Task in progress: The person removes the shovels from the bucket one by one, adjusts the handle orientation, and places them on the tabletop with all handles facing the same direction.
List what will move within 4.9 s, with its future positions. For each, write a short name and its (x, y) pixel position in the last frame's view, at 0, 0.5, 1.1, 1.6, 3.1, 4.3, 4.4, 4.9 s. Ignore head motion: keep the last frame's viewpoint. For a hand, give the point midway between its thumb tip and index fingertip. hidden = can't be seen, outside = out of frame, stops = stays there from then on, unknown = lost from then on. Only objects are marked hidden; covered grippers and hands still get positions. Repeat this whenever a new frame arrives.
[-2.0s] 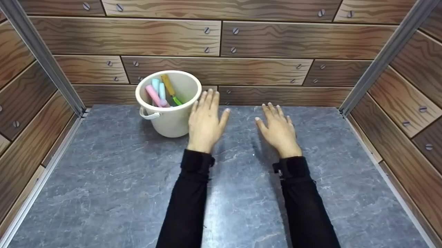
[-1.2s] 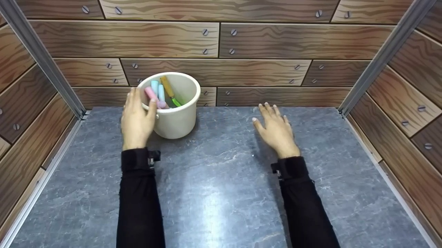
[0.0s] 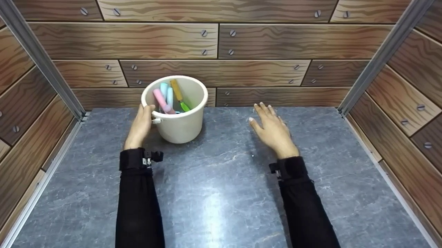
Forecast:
white plastic bucket: (175, 110) (192, 115) (207, 120) stops
purple shovel with pink handle: (168, 110) (168, 110) (168, 110) (168, 110) (200, 118) (213, 112) (214, 111) (220, 97)
left hand: (161, 109) (174, 109) (188, 111) stops

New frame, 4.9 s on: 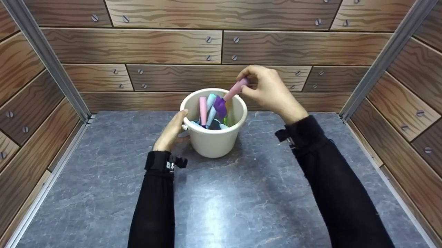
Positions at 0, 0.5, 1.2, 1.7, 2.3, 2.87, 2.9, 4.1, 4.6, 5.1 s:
purple shovel with pink handle: (228, 96) (242, 85) (261, 88) (267, 96) (275, 106) (280, 109) (280, 109) (305, 119) stops
right hand: (244, 89) (264, 81) (279, 89) (283, 99) (290, 108) (294, 113) (294, 114) (316, 121) (322, 123) (317, 127)

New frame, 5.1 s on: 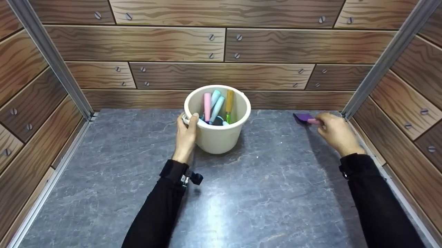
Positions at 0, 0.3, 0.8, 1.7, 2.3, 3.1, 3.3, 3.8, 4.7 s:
right hand: (320, 126) (315, 132) (316, 141) (309, 129) (294, 119) (272, 104) (266, 101) (247, 100) (226, 105)

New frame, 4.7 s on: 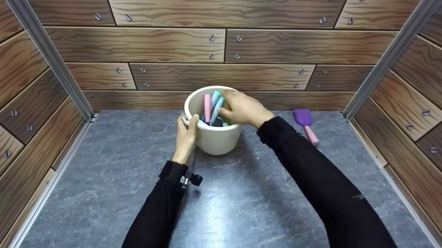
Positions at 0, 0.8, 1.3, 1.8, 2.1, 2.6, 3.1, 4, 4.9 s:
green shovel with wooden handle: (229, 120) (226, 118) (225, 119) (224, 118) (224, 117) (224, 114) (223, 110) (227, 100) (234, 83)
right hand: (226, 106) (227, 107) (226, 116) (229, 119) (227, 117) (226, 112) (227, 107) (232, 98) (246, 83)

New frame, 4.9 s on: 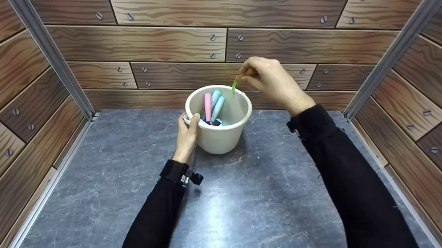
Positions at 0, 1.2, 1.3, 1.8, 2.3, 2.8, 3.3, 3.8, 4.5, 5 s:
green shovel with wooden handle: (236, 81) (265, 82) (267, 84) (275, 91) (280, 99) (282, 106) (285, 112) (285, 117) (287, 120) (287, 120)
right hand: (247, 82) (276, 86) (278, 88) (286, 94) (289, 102) (290, 108) (293, 114) (294, 117) (295, 123) (296, 128)

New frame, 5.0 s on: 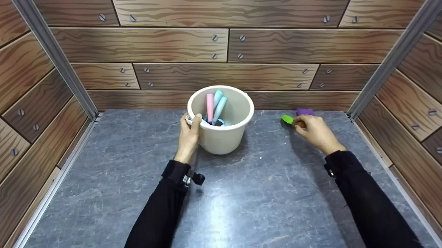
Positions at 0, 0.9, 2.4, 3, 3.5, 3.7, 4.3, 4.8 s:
right hand: (299, 128) (295, 140) (294, 135) (291, 124) (282, 116) (280, 112) (269, 104) (254, 102)

